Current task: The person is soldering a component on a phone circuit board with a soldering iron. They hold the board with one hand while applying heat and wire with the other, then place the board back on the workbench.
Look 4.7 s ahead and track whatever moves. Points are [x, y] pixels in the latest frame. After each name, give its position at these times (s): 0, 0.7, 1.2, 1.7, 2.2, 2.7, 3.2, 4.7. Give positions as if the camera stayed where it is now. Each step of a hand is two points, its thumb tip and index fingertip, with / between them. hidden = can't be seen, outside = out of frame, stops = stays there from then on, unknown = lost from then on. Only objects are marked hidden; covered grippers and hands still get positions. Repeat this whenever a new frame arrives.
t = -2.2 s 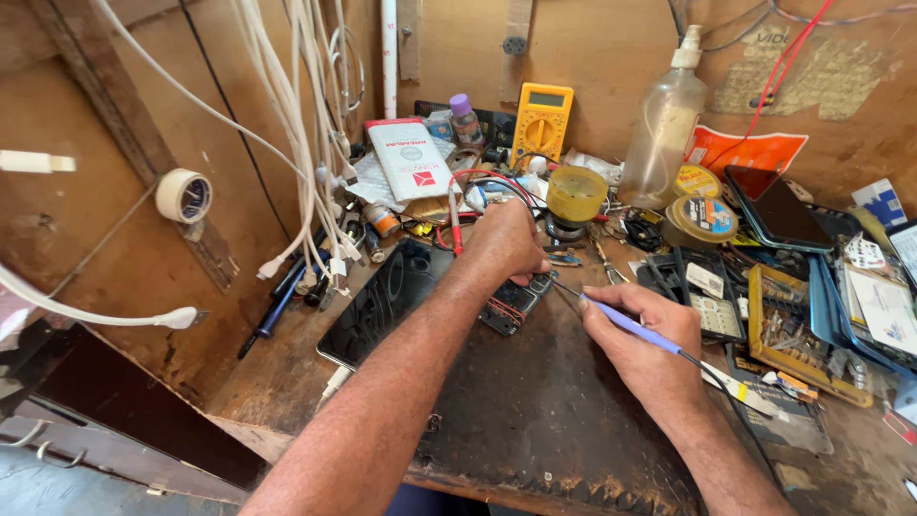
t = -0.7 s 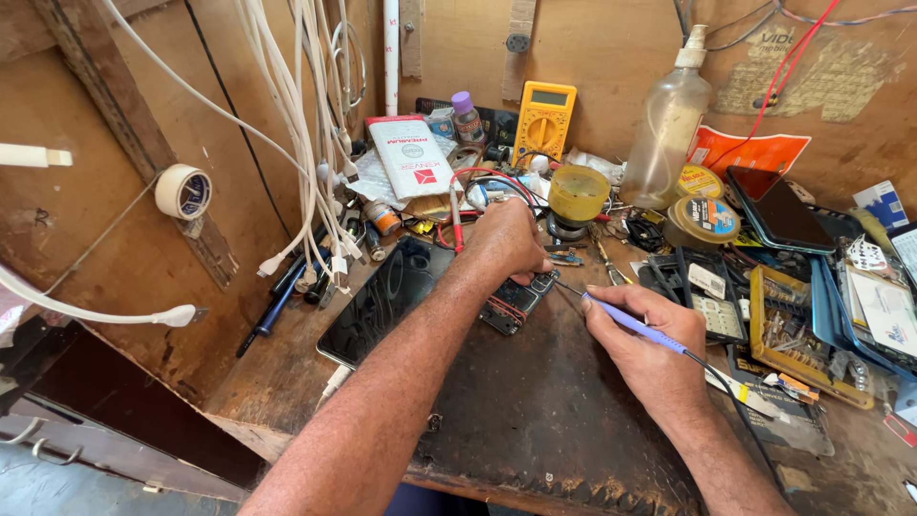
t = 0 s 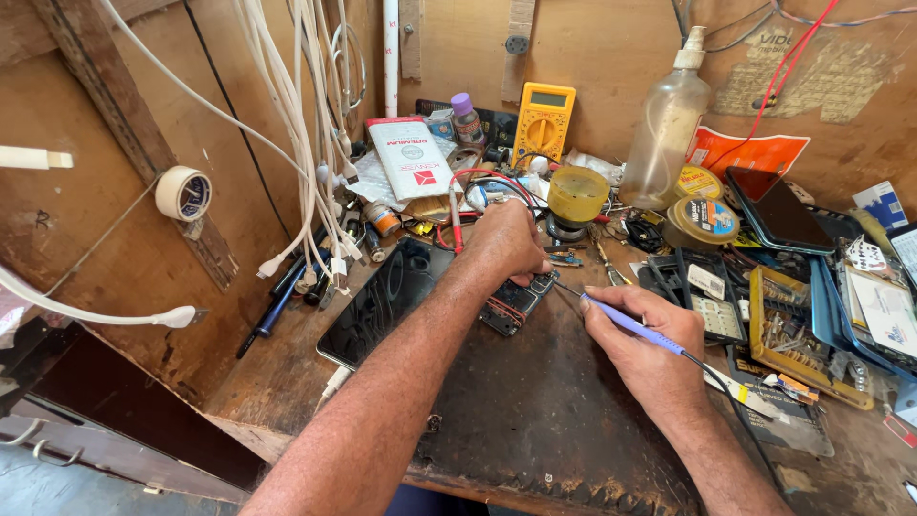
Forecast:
purple soldering iron: [632, 325] [631, 325] [631, 328] [705, 327] [717, 324] [697, 324] [697, 326] [701, 330]
left hand: [546, 268]/[535, 261] [545, 267]/[535, 262] [546, 268]/[535, 261] [549, 263]/[536, 260] [592, 313]/[608, 302] [568, 341]/[593, 323] [586, 350]/[596, 327] [592, 358]/[596, 333]
right hand: [586, 308]/[591, 290] [587, 309]/[591, 290] [583, 310]/[588, 292] [661, 289]/[667, 279] [675, 284]/[683, 275] [653, 298]/[663, 287] [650, 303]/[661, 293] [650, 307]/[658, 304]

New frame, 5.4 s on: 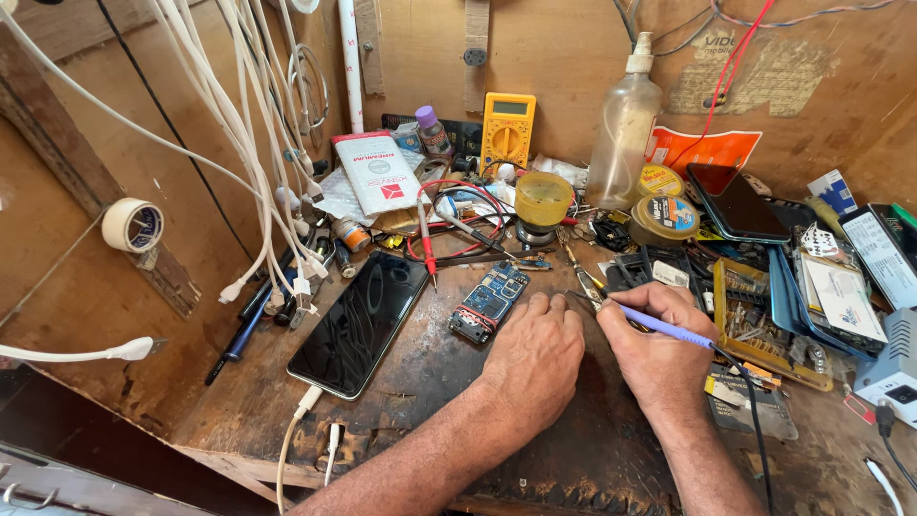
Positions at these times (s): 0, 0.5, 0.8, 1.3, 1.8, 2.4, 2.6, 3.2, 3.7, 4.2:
purple soldering iron: [656, 325] [685, 317] [701, 324] [623, 320] [607, 321] [596, 321] stops
left hand: [557, 360]/[558, 331] [562, 357]/[562, 328] [562, 347]/[571, 312] [505, 254]/[506, 248] [513, 272]/[503, 267] stops
right hand: [608, 305]/[617, 300] [630, 289]/[630, 288] [646, 286]/[648, 288] [574, 304]/[579, 295] [564, 310]/[563, 298] [555, 312]/[555, 295] stops

